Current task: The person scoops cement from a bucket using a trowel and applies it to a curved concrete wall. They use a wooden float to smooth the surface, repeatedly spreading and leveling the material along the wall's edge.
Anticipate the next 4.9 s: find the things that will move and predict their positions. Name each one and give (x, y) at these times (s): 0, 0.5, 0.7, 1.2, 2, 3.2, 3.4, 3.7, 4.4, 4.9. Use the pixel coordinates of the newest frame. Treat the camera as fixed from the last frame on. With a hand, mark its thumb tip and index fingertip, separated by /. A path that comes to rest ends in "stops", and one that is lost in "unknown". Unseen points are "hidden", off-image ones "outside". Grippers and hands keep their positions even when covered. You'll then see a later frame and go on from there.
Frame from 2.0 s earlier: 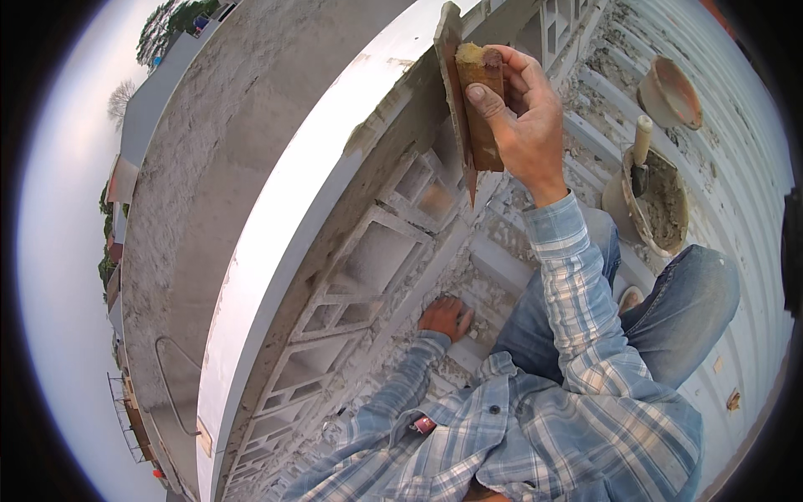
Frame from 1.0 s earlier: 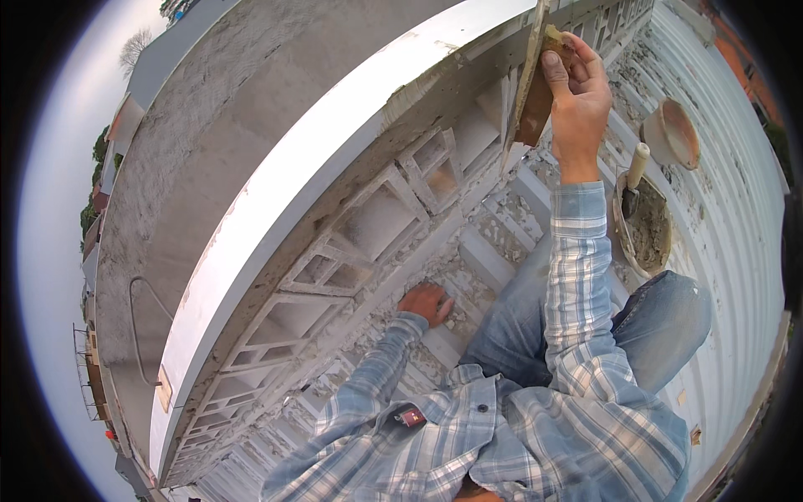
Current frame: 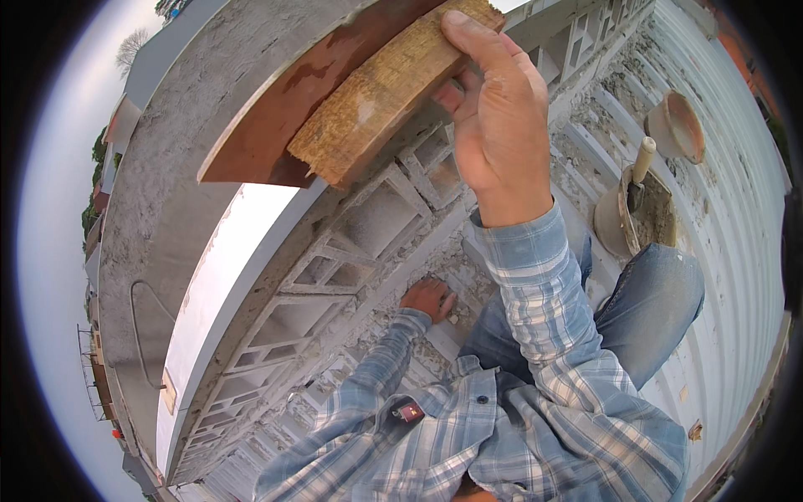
plastering float with wooden handle: (345, 90) (562, 87) (578, 72) (565, 71) hidden (576, 56) (582, 73) (596, 118) (568, 57) (561, 57)
right hand: (473, 39)/(480, 40) (600, 98)/(582, 82) (611, 80)/(594, 67) (572, 66)/(593, 33) unknown

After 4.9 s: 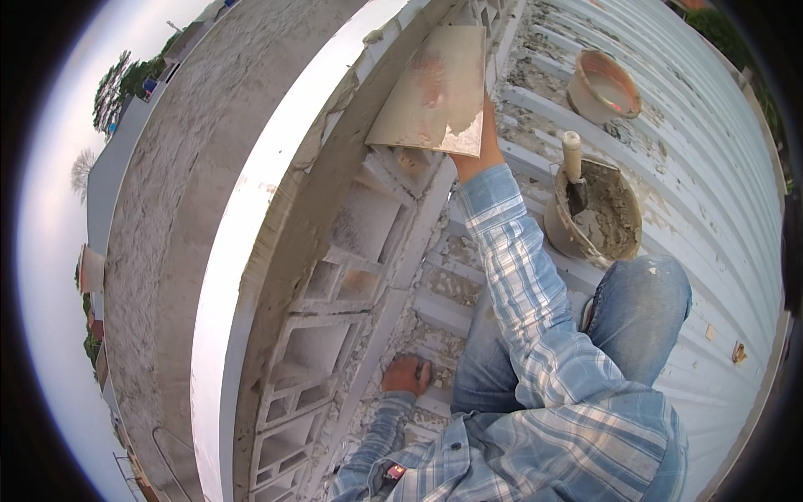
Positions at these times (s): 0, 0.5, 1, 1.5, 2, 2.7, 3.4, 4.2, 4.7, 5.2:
plastering float with wooden handle: (435, 92) (400, 169) (416, 148) (420, 101) (420, 132) (407, 191) (401, 197) (415, 186) stops
right hand: (472, 71)/(448, 62) (432, 147)/(413, 134) (451, 127)/(436, 113) (463, 81)/(439, 71) (454, 113)/(435, 102) (424, 189)/(408, 175) (418, 203)/(406, 185) (423, 181)/(416, 152) (435, 186)/(424, 154) (427, 182)/(417, 154)

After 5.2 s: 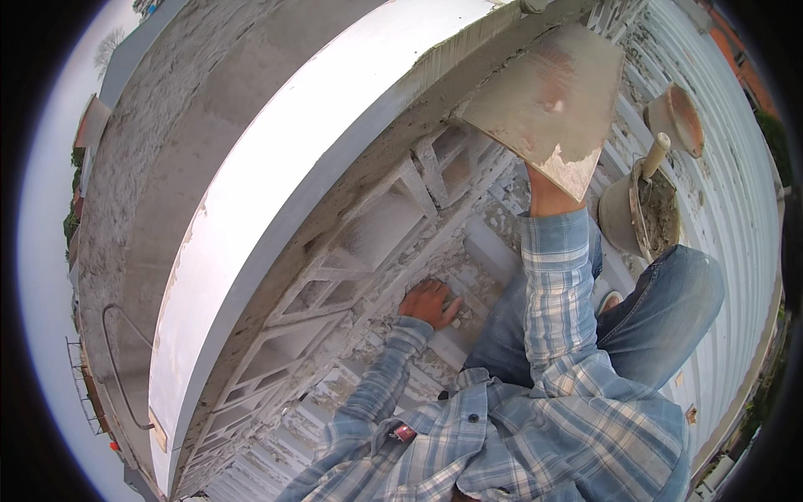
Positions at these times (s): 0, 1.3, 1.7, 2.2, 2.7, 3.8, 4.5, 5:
plastering float with wooden handle: (550, 107) (449, 203) (356, 306) (503, 201) (614, 193) (633, 190) (619, 180) (621, 180)
left hand: (458, 299)/(445, 294) (458, 292)/(450, 287) (453, 295)/(439, 291) (440, 296)/(427, 293) (443, 299)/(430, 298) (544, 165)/(557, 175) (551, 178)/(540, 184) (357, 93)/(246, 50)
right hand: (571, 102)/(565, 76) (477, 184)/(463, 160) (387, 299)/(372, 252) (541, 190)/(519, 164) (622, 193)/(607, 169) (644, 201)/(631, 174) (641, 187)/(631, 166) (647, 187)/(636, 164)

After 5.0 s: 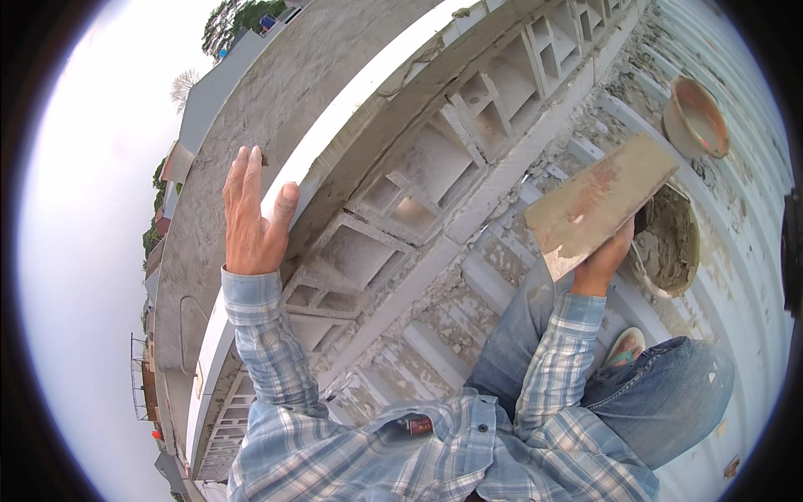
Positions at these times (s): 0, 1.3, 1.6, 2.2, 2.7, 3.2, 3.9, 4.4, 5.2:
plastering float with wooden handle: (597, 203) (514, 51) (404, 151) (461, 209) (331, 166) (389, 157) (390, 154) (456, 107) (497, 105)
left hand: (288, 190)/(257, 160) (461, 346)/(451, 337) (458, 347)/(448, 338) (461, 337)/(450, 334) (462, 336)/(451, 336) (460, 337)/(449, 337) (461, 335)/(450, 337) (462, 335)/(451, 336) (462, 341)/(453, 342)
right hand: (626, 205)/(616, 182) (504, 27)/(515, 12) (404, 146)/(421, 107) (472, 188)/(455, 170) (328, 145)/(369, 115) (388, 158)/(413, 122) (397, 112)/(430, 112) (441, 85)/(467, 56) (515, 61)/(514, 57)

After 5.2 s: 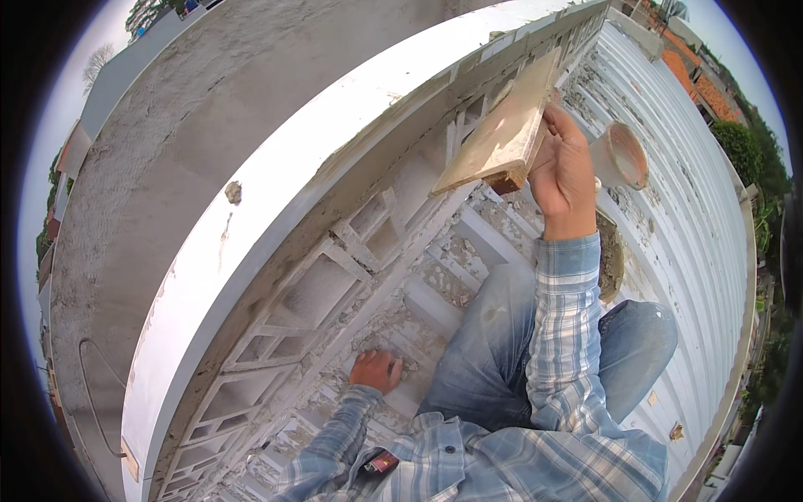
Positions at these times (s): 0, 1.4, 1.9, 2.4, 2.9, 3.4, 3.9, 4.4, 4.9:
plastering float with wooden handle: (504, 131) (508, 150) (448, 53) (516, 81) (450, 152) (454, 96) (525, 90) (470, 142) (489, 54)
right hand: (546, 98)/(530, 89) (553, 124)/(538, 103) (513, 29)/(503, 27) (527, 57)/(539, 45) (466, 169)/(477, 123) (506, 57)/(495, 61) (537, 66)/(550, 53) (490, 152)/(495, 106) (534, 33)/(525, 32)

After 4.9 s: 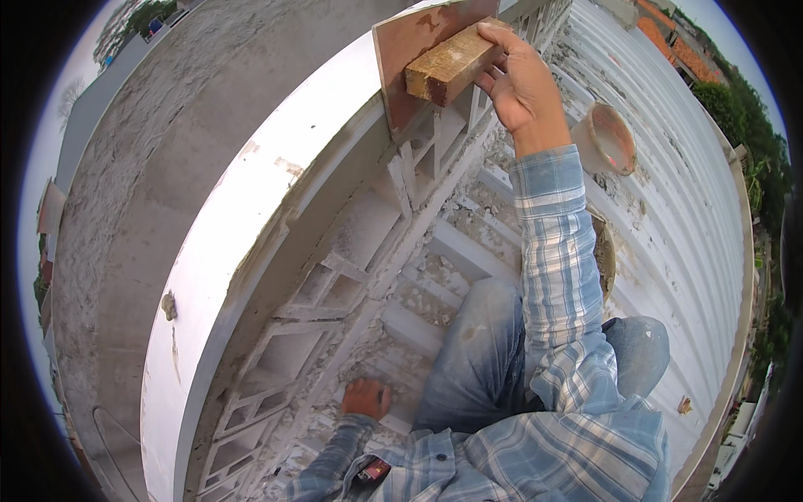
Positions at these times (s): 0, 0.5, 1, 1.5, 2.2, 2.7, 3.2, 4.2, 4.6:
plastering float with wooden handle: (435, 60) (488, 77) (476, 153) (458, 27) (419, 111) (511, 71) (523, 46) (510, 32) (534, 34)
right hand: (487, 26)/(477, 25) (493, 49)/(498, 35) (505, 127)/(491, 99) outside (429, 121)/(447, 85) (541, 38)/(529, 38) outside (526, 12)/(521, 15) outside

